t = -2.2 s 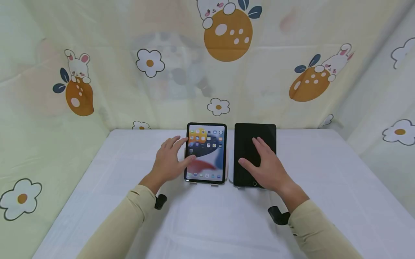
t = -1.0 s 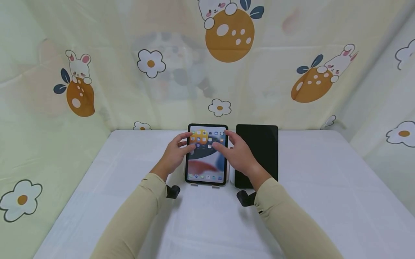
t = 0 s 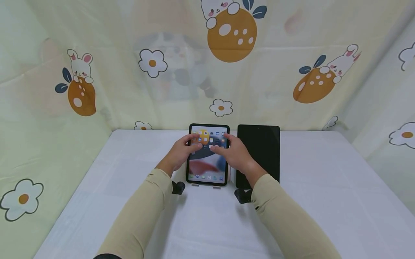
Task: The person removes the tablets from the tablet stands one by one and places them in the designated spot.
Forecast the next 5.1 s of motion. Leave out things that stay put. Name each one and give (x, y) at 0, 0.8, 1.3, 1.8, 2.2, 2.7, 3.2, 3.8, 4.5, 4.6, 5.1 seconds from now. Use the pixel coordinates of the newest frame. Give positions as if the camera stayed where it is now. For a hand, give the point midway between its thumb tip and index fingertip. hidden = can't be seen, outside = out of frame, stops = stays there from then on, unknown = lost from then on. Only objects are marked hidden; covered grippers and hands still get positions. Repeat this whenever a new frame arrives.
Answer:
tablet with lit screen: (208, 155) (208, 155) (206, 158) (201, 163) (191, 168) (180, 175) (170, 186) (162, 191) (156, 195) (154, 196) (152, 196)
left hand: (208, 139) (206, 138) (204, 141) (198, 144) (189, 148) (178, 154) (169, 164) (163, 169) (156, 172) (155, 172) (151, 173)
right hand: (225, 139) (228, 138) (229, 140) (225, 144) (218, 149) (208, 155) (201, 164) (195, 169) (188, 173) (187, 173) (185, 173)

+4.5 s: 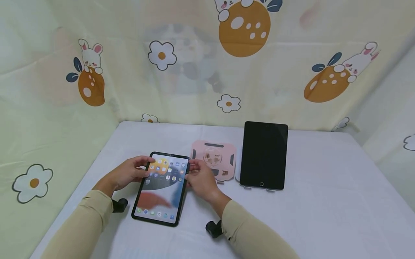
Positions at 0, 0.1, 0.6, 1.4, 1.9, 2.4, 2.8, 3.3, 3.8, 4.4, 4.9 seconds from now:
left hand: (162, 166) (161, 166) (157, 167) (156, 165) (157, 164) (159, 162) (159, 161) (159, 162) (160, 162) (173, 144) (206, 139)
right hand: (194, 168) (193, 168) (190, 168) (189, 169) (186, 167) (185, 167) (183, 168) (183, 169) (185, 169) (205, 160) (235, 148)

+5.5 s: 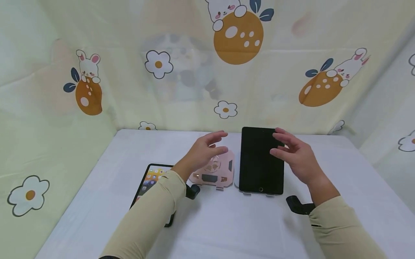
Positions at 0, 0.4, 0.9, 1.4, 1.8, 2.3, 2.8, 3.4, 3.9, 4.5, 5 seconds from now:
black tablet with dark screen: (262, 160) (262, 160) (262, 160) (262, 161) (262, 160) (266, 159) (275, 165) (287, 176) (299, 188) (309, 198) (317, 203)
left hand: (234, 141) (246, 140) (255, 139) (257, 140) (258, 141) (260, 140) (267, 144) (277, 154) (286, 164) (294, 173) (300, 178)
right hand: (277, 140) (286, 139) (285, 140) (280, 140) (278, 140) (283, 139) (294, 145) (309, 153) (322, 163) (331, 172) (337, 176)

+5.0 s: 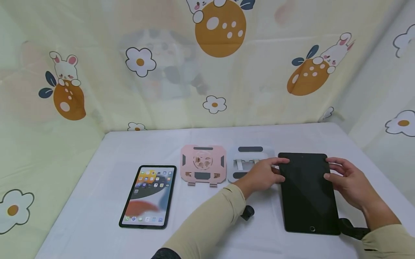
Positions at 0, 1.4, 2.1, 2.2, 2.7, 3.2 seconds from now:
left hand: (291, 170) (290, 173) (291, 182) (291, 183) (293, 184) (295, 184)
right hand: (327, 165) (327, 168) (328, 169) (327, 170) (329, 172) (329, 176)

